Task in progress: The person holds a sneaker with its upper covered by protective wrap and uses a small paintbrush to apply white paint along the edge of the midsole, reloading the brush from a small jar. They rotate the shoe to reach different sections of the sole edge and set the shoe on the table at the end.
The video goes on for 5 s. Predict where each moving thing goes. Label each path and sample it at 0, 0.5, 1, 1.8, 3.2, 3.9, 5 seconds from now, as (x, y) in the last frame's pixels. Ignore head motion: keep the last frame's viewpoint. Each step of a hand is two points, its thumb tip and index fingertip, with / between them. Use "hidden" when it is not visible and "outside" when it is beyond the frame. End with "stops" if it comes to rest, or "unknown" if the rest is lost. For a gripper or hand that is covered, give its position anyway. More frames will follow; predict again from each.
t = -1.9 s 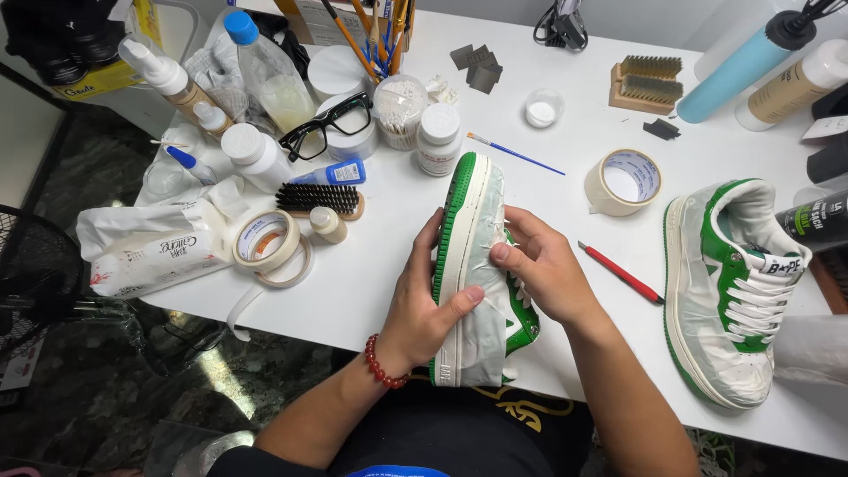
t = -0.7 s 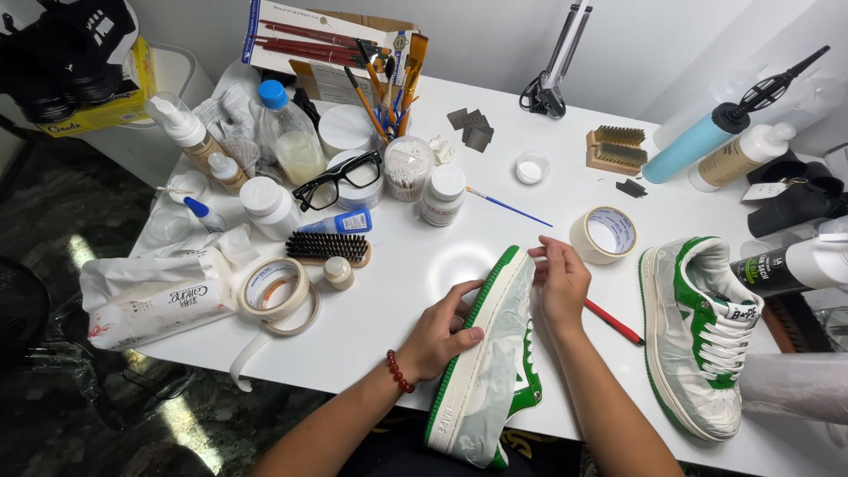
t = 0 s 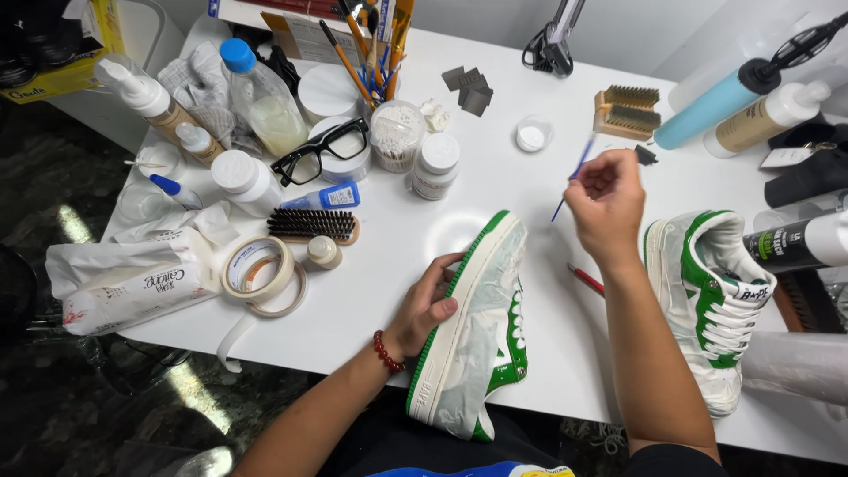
green and white taped sneaker: (473, 327) (472, 324) (511, 343) (531, 342) (517, 338) stops
green and white taped sneaker: (705, 307) (705, 307) (705, 307) (748, 285) (717, 230) stops
small blue paintbrush: (576, 170) (684, 246) (726, 263) (793, 299) (537, 186) (633, 258) (601, 276)
small clear cup of white paint: (533, 134) (533, 134) (533, 134) (533, 134) (513, 223) (507, 273) (505, 280)
left hand: (453, 305)/(463, 257) (428, 277)/(475, 283) (504, 299)/(509, 269) (525, 285)/(513, 244) (499, 224)/(503, 190) (498, 277)/(507, 230) (495, 276)/(510, 235)
right hand: (570, 183)/(584, 170) (677, 263)/(687, 243) (765, 260)/(736, 273) (716, 297)/(800, 279) (511, 252)/(522, 165) (592, 238)/(600, 234) (565, 248)/(575, 241)

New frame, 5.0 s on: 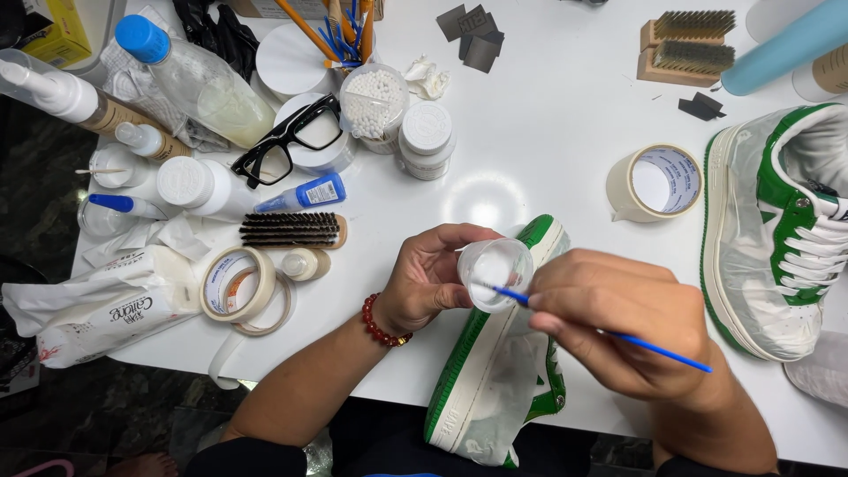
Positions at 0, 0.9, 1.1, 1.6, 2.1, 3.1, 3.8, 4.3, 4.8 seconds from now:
small blue paintbrush: (592, 326) (607, 306) (611, 311) (596, 285) (598, 301) (625, 303) (610, 293) (624, 191) (689, 93)
small clear cup of white paint: (494, 274) (490, 270) (490, 269) (486, 261) (486, 262) (484, 263) (485, 259) (498, 217) (549, 125)
left hand: (464, 301)/(489, 239) (476, 304)/(485, 240) (478, 302)/(484, 239) (470, 292)/(478, 231) (464, 289)/(478, 226) (461, 289)/(476, 227) (462, 286)/(476, 224) (485, 249)/(482, 191) (552, 158)/(538, 102)
right hand: (541, 296)/(552, 291) (549, 285)/(564, 281) (547, 288)/(561, 284) (548, 281)/(557, 274) (553, 284)/(557, 277) (559, 281)/(565, 274) (554, 279)/(560, 264) (611, 174)/(595, 188) (736, 54)/(688, 91)

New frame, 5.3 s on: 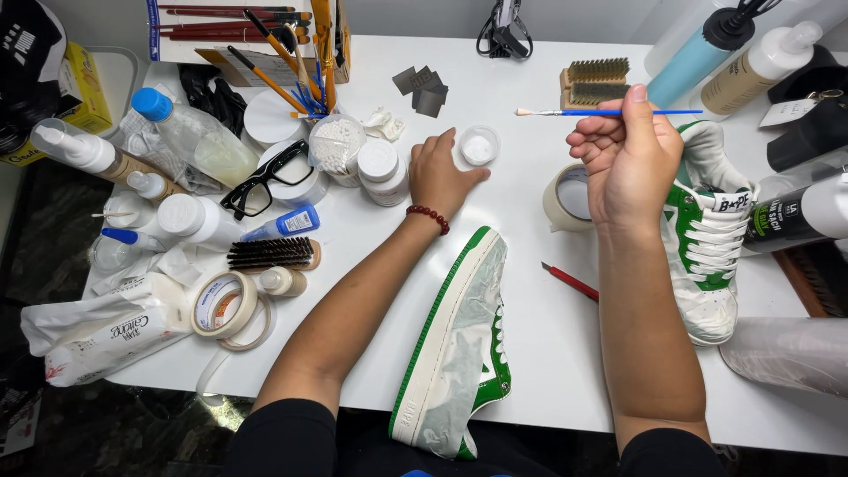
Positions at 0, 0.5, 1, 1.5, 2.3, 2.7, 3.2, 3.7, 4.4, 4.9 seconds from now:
green and white taped sneaker: (456, 344) (460, 361) (478, 352) (486, 377) (451, 351) (451, 339) (455, 320) stops
small blue paintbrush: (610, 113) (621, 149) (611, 214) (560, 240) (597, 257) (593, 264) (575, 271) (569, 320) (555, 289) (533, 316)
left hand: (486, 176)/(453, 133) (463, 249)/(478, 225) (467, 425)/(444, 310) (397, 379)/(446, 351) (423, 286)/(447, 287) (441, 303)/(459, 305) (445, 298)/(443, 312) (439, 293)/(451, 296) (436, 297)/(453, 279) (434, 311)/(450, 287)
right hand: (646, 87)/(611, 108) (671, 122)/(628, 143) (654, 197)/(619, 212) (590, 221)/(571, 240) (645, 237)/(605, 253) (598, 251)/(578, 265) (596, 258)/(571, 273) (561, 317)/(544, 303) (540, 293)/(530, 287) (508, 313)/(516, 289)

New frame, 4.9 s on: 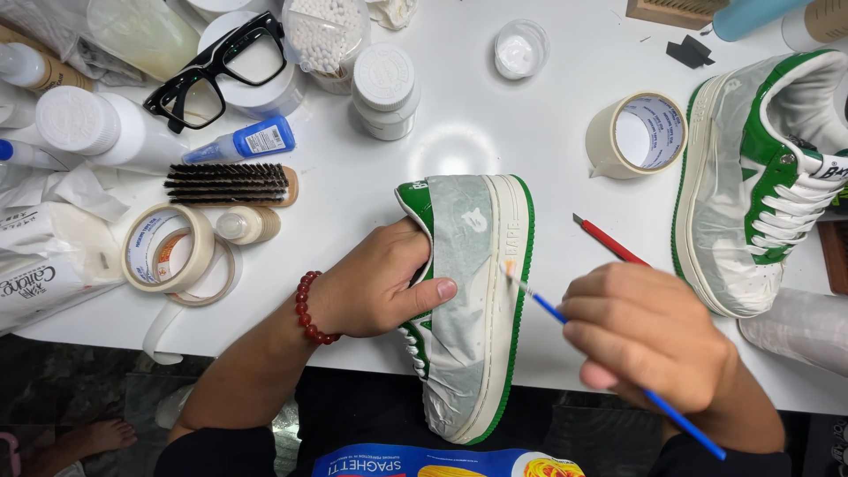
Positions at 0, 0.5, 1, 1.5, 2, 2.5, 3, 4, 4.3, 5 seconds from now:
small blue paintbrush: (615, 360) (622, 404) (660, 324) (678, 294) (655, 350) (653, 363) (673, 333) (639, 383) (611, 372) (670, 280)
left hand: (449, 289)/(466, 245) (436, 295)/(468, 250) (430, 297)/(470, 246) (430, 307)/(466, 260) (432, 309)/(468, 259) (436, 308)/(456, 279) (436, 308)/(465, 277) (434, 292)/(460, 246) (431, 287)/(453, 252) (432, 290)/(451, 253)
right hand: (583, 358)/(583, 302) (593, 455)/(585, 379) (625, 342)/(598, 311) (715, 284)/(661, 257) (640, 410)/(612, 335) (583, 352)/(593, 307) (626, 333)/(626, 294) (556, 402)/(568, 361) (548, 367)/(565, 337) (641, 260)/(622, 251)

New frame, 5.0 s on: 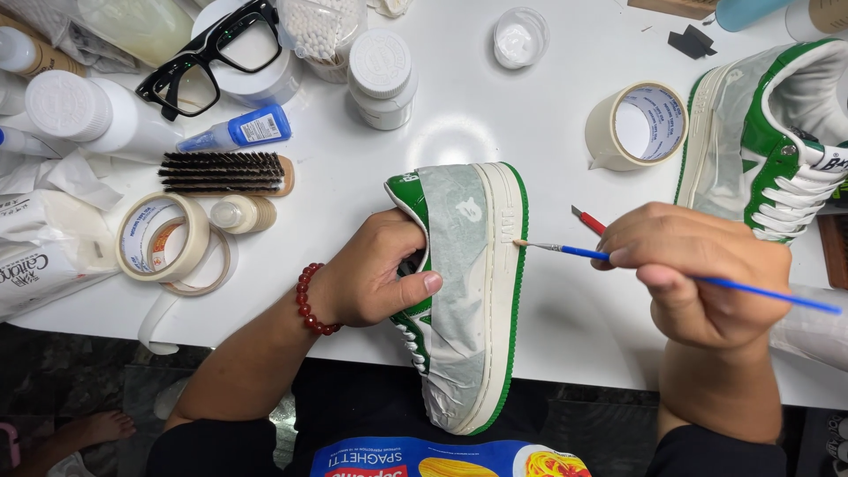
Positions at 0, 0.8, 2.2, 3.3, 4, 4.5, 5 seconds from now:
small blue paintbrush: (676, 276) (623, 284) (632, 290) (633, 320) (646, 306) (624, 243) (641, 261)
left hand: (434, 284)/(454, 246) (435, 266)/(442, 245) (437, 273)/(448, 246) (436, 285)/(445, 247) stops
right hand: (646, 255)/(627, 246) (591, 271)/(588, 254) (589, 278)/(585, 264) (574, 316)/(575, 300) (597, 307)/(593, 296) (574, 256)/(571, 263) (618, 234)/(605, 236)

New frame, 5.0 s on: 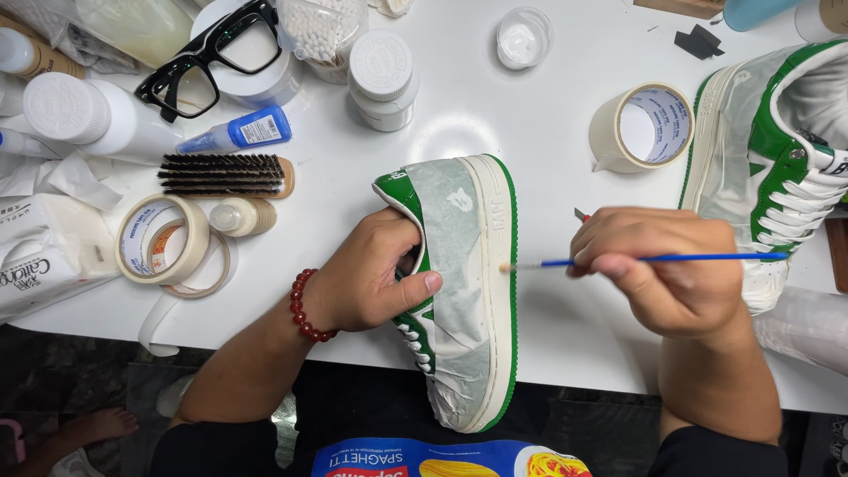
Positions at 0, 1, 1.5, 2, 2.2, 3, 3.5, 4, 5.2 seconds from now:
green and white taped sneaker: (454, 289) (457, 291) (458, 292) (516, 191) (529, 204) (524, 195) (527, 198) (521, 190) (514, 188)
small blue paintbrush: (643, 261) (650, 294) (689, 312) outside (847, 341) (794, 362) (786, 351) (718, 360) (776, 355)
left hand: (433, 284)/(444, 245) (430, 293)/(453, 240) (432, 313)/(458, 260) (517, 225)/(478, 226) (532, 222)/(518, 214) (540, 236)/(539, 214) (541, 240)/(540, 213) (538, 220)/(535, 195) (535, 206)/(521, 190)
right hand: (618, 233)/(605, 236) (597, 293)/(584, 276) (676, 299)/(637, 267) outside/(823, 265) (804, 313)/(778, 246) (733, 363)/(729, 290) (721, 360)/(733, 303) (642, 342)/(671, 286) (719, 316)/(698, 253)

